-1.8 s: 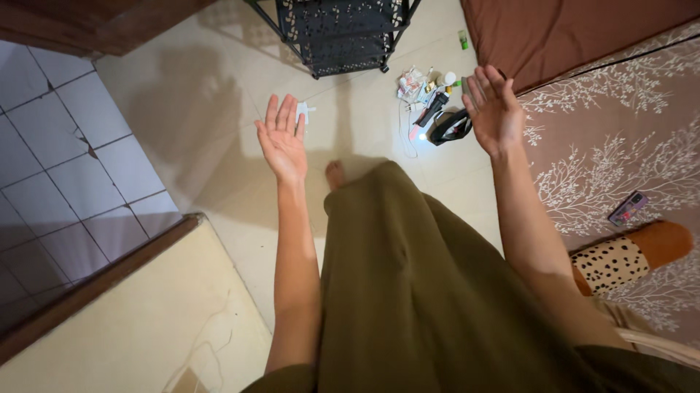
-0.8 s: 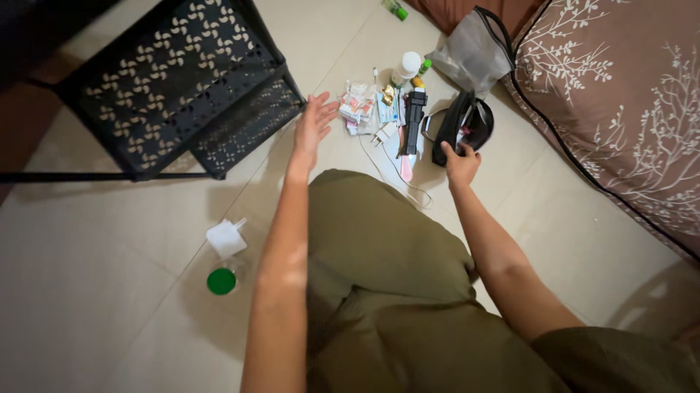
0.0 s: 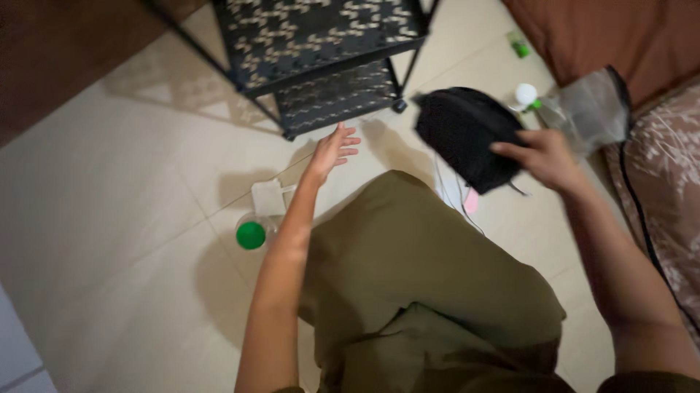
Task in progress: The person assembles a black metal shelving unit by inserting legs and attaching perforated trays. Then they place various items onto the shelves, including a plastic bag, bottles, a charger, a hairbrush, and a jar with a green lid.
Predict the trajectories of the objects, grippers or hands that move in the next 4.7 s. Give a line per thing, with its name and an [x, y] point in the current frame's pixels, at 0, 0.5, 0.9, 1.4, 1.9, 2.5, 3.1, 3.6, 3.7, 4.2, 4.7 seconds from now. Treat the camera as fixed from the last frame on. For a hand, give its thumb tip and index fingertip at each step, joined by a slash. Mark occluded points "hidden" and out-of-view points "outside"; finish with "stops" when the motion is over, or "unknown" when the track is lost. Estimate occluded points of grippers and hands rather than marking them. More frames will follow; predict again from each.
black zip pouch: [468, 136] [292, 110] [274, 113] hidden hidden hidden [295, 79] stops
translucent pouch with black zipper: [587, 111] [587, 111] [587, 111] [587, 111] [545, 121] [540, 127] [456, 146] [351, 82] [351, 86] [318, 88] [331, 61]
left hand: [341, 126]/[354, 132] [287, 138]/[299, 134] [286, 143]/[298, 141] [333, 109]/[345, 113] [484, 108]/[485, 114] [458, 136]/[456, 136] [372, 144]/[373, 146] [326, 144]/[331, 145] [324, 145]/[330, 144] [327, 137]/[333, 139] [395, 65]/[400, 65]
right hand: [500, 149]/[508, 157] [314, 94]/[325, 99] [288, 109]/[297, 108] [367, 110]/[364, 104] [573, 134]/[582, 118] [545, 137]/[558, 140] [473, 131]/[475, 131] [355, 57]/[358, 57] [352, 57]/[350, 53] [318, 90]/[321, 67] [519, 65]/[521, 51]

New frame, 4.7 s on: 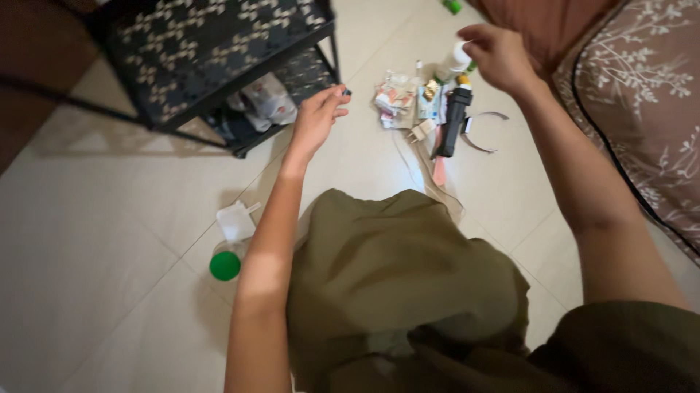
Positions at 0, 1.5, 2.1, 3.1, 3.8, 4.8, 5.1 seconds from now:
tall white bottle with green base: [457, 58] [133, 27] [93, 8] stops
long black handheld device: [453, 121] [453, 121] [453, 121] [450, 118] [227, 6] outside outside
left hand: [337, 92]/[344, 88] [161, 76]/[152, 63] [151, 58]/[136, 48] [421, 103]/[412, 97] [159, 63]/[174, 31] [171, 38]/[148, 23] [364, 8]/outside
right hand: [466, 49]/[463, 33] [130, 32]/outside [163, 48]/outside [452, 132]/[441, 123] [239, 41]/outside outside unknown

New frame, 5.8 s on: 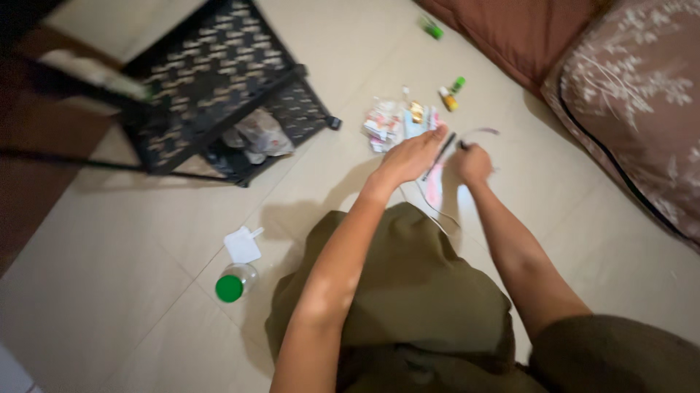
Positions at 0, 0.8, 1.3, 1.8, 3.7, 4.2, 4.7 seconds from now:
pale purple headband: [472, 140] [192, 61] [186, 64] [179, 84] stops
small green-capped bottle: [457, 85] [457, 85] [457, 85] [457, 85] outside outside outside
left hand: [443, 127]/[438, 130] [122, 155]/[149, 122] [147, 159]/[167, 127] [316, 71]/[342, 50] outside outside [295, 27]/outside
right hand: [460, 146]/[464, 149] [200, 97]/[203, 84] [190, 101]/[196, 87] [449, 27]/[451, 21] outside unknown

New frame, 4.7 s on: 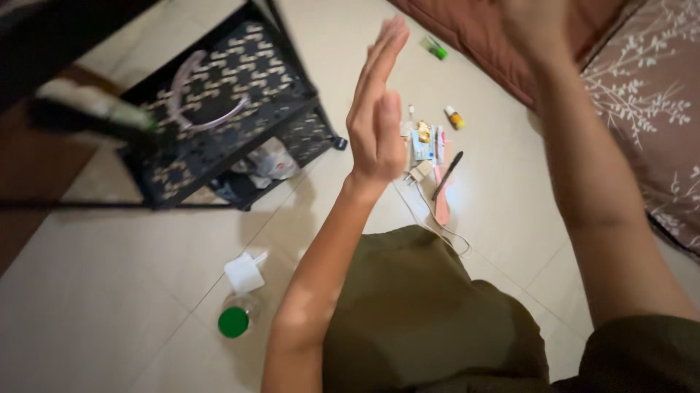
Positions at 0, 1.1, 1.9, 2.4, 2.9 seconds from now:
small clear bottle with green cap: [434, 48] [485, 57] outside hidden hidden
left hand: [387, 90]/[397, 36] [402, 96]/[425, 90] [10, 279]/[6, 206] [54, 264]/[69, 194] [340, 87]/[385, 71]
right hand: outside [475, 85]/[480, 72] outside unknown

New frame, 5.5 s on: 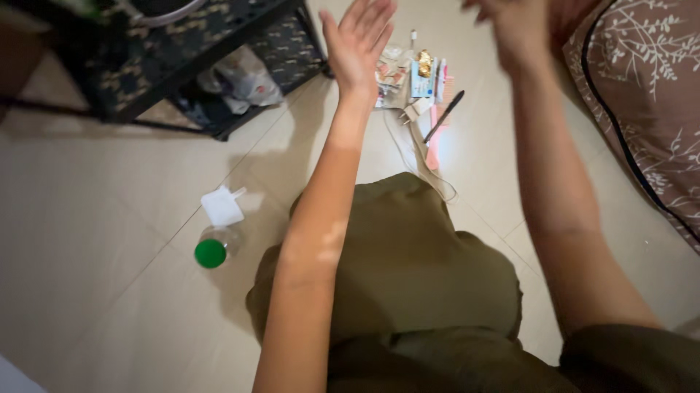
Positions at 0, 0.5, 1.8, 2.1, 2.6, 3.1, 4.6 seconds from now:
white charger with cable: [417, 110] [416, 125] [391, 81] [385, 83] [337, 76] [390, 84] [375, 85]
left hand: [322, 15]/outside [372, 101]/[382, 96] [390, 88]/[376, 67] [398, 103]/[383, 60] [350, 95]/[323, 48] [390, 125]/[376, 69] [371, 119]/[358, 70]
right hand: outside [425, 128]/[418, 114] [441, 63]/[441, 19] [398, 67]/[380, 57] [408, 116]/[410, 104] [396, 68]/[383, 68] [384, 96]/[370, 101]

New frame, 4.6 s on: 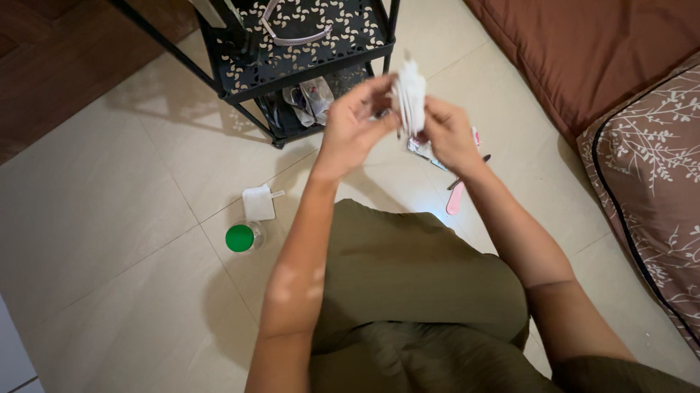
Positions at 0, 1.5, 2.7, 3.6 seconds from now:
white charger with cable: [408, 100] [399, 127] outside outside
left hand: [403, 117]/[402, 77] [394, 140]/[398, 113] [298, 61]/[300, 52] [381, 102]/[379, 98]
right hand: [414, 107]/[402, 109] [415, 100]/[415, 95] outside [423, 109]/[426, 112]

